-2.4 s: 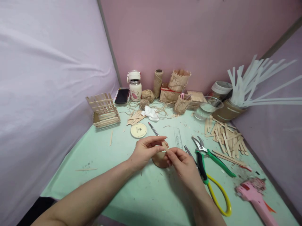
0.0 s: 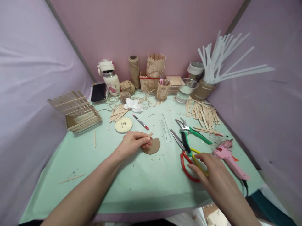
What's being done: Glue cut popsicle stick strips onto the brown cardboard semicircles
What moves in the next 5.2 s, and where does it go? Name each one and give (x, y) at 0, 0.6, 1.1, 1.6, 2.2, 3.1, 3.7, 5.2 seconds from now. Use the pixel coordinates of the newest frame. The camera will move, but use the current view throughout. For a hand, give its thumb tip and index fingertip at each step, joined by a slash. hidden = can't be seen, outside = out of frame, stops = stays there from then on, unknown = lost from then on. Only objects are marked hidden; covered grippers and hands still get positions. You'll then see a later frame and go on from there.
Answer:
short cut popsicle stick piece: (149, 137) (151, 138) (151, 139) (152, 145) (151, 148) (159, 161) (163, 164) (146, 134)
green and black pruning shears: (188, 134) (188, 134) (189, 134) (171, 167) (168, 167) (177, 182) (187, 179) (157, 153)
left hand: (153, 138)/(153, 142) (156, 141)/(154, 144) (156, 141)/(155, 144) (157, 146)/(156, 151) (158, 151)/(156, 153) (167, 165)/(162, 167) (169, 169)/(164, 174) (150, 137)/(152, 141)
right hand: (190, 162)/(194, 159) (185, 143)/(198, 130) (183, 143)/(192, 129) (175, 177)/(165, 158) (173, 176)/(165, 161) (183, 201)/(179, 192) (188, 199)/(187, 190) (159, 164)/(154, 146)

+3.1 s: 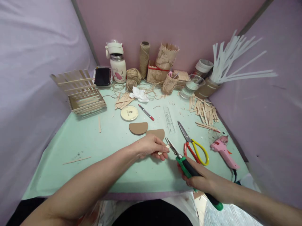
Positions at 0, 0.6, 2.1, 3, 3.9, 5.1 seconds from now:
short cut popsicle stick piece: (166, 148) (171, 150) (155, 122) (162, 128) (162, 130) (164, 135)
green and black pruning shears: (185, 165) (194, 163) (167, 140) (175, 140) (184, 143) (192, 143)
left hand: (174, 151)/(168, 153) (177, 155)/(171, 159) (159, 125)/(160, 130) (164, 129)/(164, 135) (161, 132)/(164, 138) (164, 135)/(165, 141)
right hand: (189, 181)/(184, 174) (193, 179)/(192, 172) (166, 151)/(163, 133) (173, 150)/(170, 140) (188, 154)/(179, 141) (191, 150)/(193, 146)

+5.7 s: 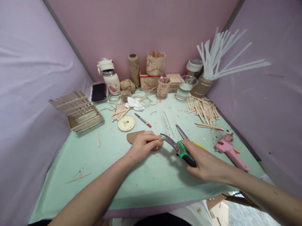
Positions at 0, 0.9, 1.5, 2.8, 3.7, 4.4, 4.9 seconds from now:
short cut popsicle stick piece: (159, 139) (158, 140) (160, 140) (150, 133) hidden hidden (152, 131)
green and black pruning shears: (184, 153) (183, 156) (180, 139) (160, 149) (158, 149) (159, 150) (163, 145)
left hand: (160, 141)/(161, 148) (159, 144)/(159, 151) (163, 141)/(164, 144) (158, 133)/(158, 136) (156, 133)/(155, 137) (159, 134)/(156, 136) (157, 132)/(155, 136)
right hand: (191, 164)/(182, 154) (190, 166)/(187, 161) (174, 146)/(172, 139) (160, 157)/(160, 144) (157, 156)/(157, 143) (158, 157)/(157, 148) (160, 152)/(160, 142)

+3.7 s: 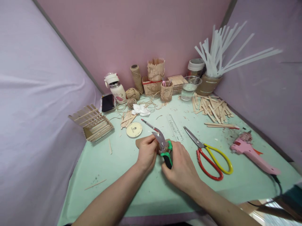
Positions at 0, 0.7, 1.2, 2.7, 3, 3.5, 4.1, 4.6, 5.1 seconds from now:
short cut popsicle stick piece: hidden hidden (159, 136) (162, 140) (160, 138) (165, 141) (163, 139) (164, 138) (156, 135)
green and black pruning shears: (167, 153) (168, 154) (172, 149) (187, 146) (179, 145) (176, 156) (176, 156) (176, 156) (175, 148)
left hand: (163, 138)/(162, 141) (166, 138)/(164, 140) (163, 136)/(162, 140) (167, 140)/(167, 141) (164, 139)/(164, 137) (166, 142)/(167, 142) (166, 138)/(166, 136) (166, 137)/(165, 141) (159, 131)/(157, 136)
right hand: (167, 160)/(165, 147) (168, 161)/(166, 152) (169, 156)/(168, 146) (184, 154)/(181, 145) (176, 152)/(180, 141) (171, 140)/(168, 141) (169, 140)/(168, 142) (169, 139)/(169, 142) (175, 158)/(179, 139)

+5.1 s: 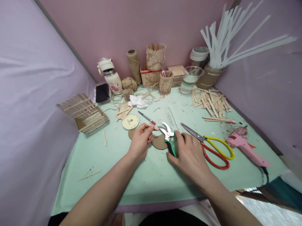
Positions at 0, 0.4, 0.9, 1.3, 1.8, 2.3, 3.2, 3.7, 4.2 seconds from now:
short cut popsicle stick piece: (153, 127) (151, 126) (151, 128) (152, 128) (150, 127) (152, 127) (164, 141) (154, 136) (155, 136)
green and black pruning shears: (172, 141) (170, 144) (168, 144) (168, 144) (169, 144) (181, 124) (183, 121) stops
left hand: (156, 124)/(154, 129) (156, 125)/(153, 128) (155, 125)/(153, 128) (156, 125)/(153, 129) (155, 124)/(153, 130) (155, 124)/(154, 129) (169, 140)/(166, 146) (146, 122)/(162, 128) (147, 120)/(163, 127)
right hand: (171, 150)/(176, 132) (171, 154)/(169, 134) (171, 154)/(167, 135) (171, 153)/(167, 135) (172, 153)/(167, 135) (178, 131)/(184, 119) (164, 151)/(156, 136) (173, 130)/(172, 117) (157, 145)/(154, 137)

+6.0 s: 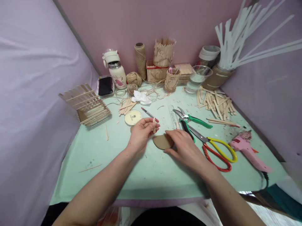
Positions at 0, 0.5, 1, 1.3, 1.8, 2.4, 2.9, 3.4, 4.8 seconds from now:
short cut popsicle stick piece: (154, 126) (155, 126) (156, 127) (164, 140) (169, 139) (167, 137) (164, 132) (162, 132) (164, 137)
brown cardboard semicircle: (163, 141) (177, 135) (164, 145) (167, 146) stops
pink hot glue gun: (245, 148) (245, 148) (245, 148) (245, 148) (245, 148) (245, 143) (252, 142) (261, 142) (201, 154)
left hand: (158, 121)/(155, 121) (159, 121)/(155, 121) (161, 123)/(156, 123) (169, 133)/(164, 132) (173, 139)/(169, 138) (171, 136)/(167, 137) (167, 131)/(164, 131) (165, 130)/(163, 130) (165, 136)/(165, 136)
right hand: (166, 149)/(163, 134) (183, 130)/(169, 132) (164, 154)/(166, 136) (162, 149)/(172, 126) (167, 145)/(171, 130) (231, 141)/(233, 135) (250, 144)/(251, 143) (238, 154)/(221, 142) (200, 161)/(184, 155)

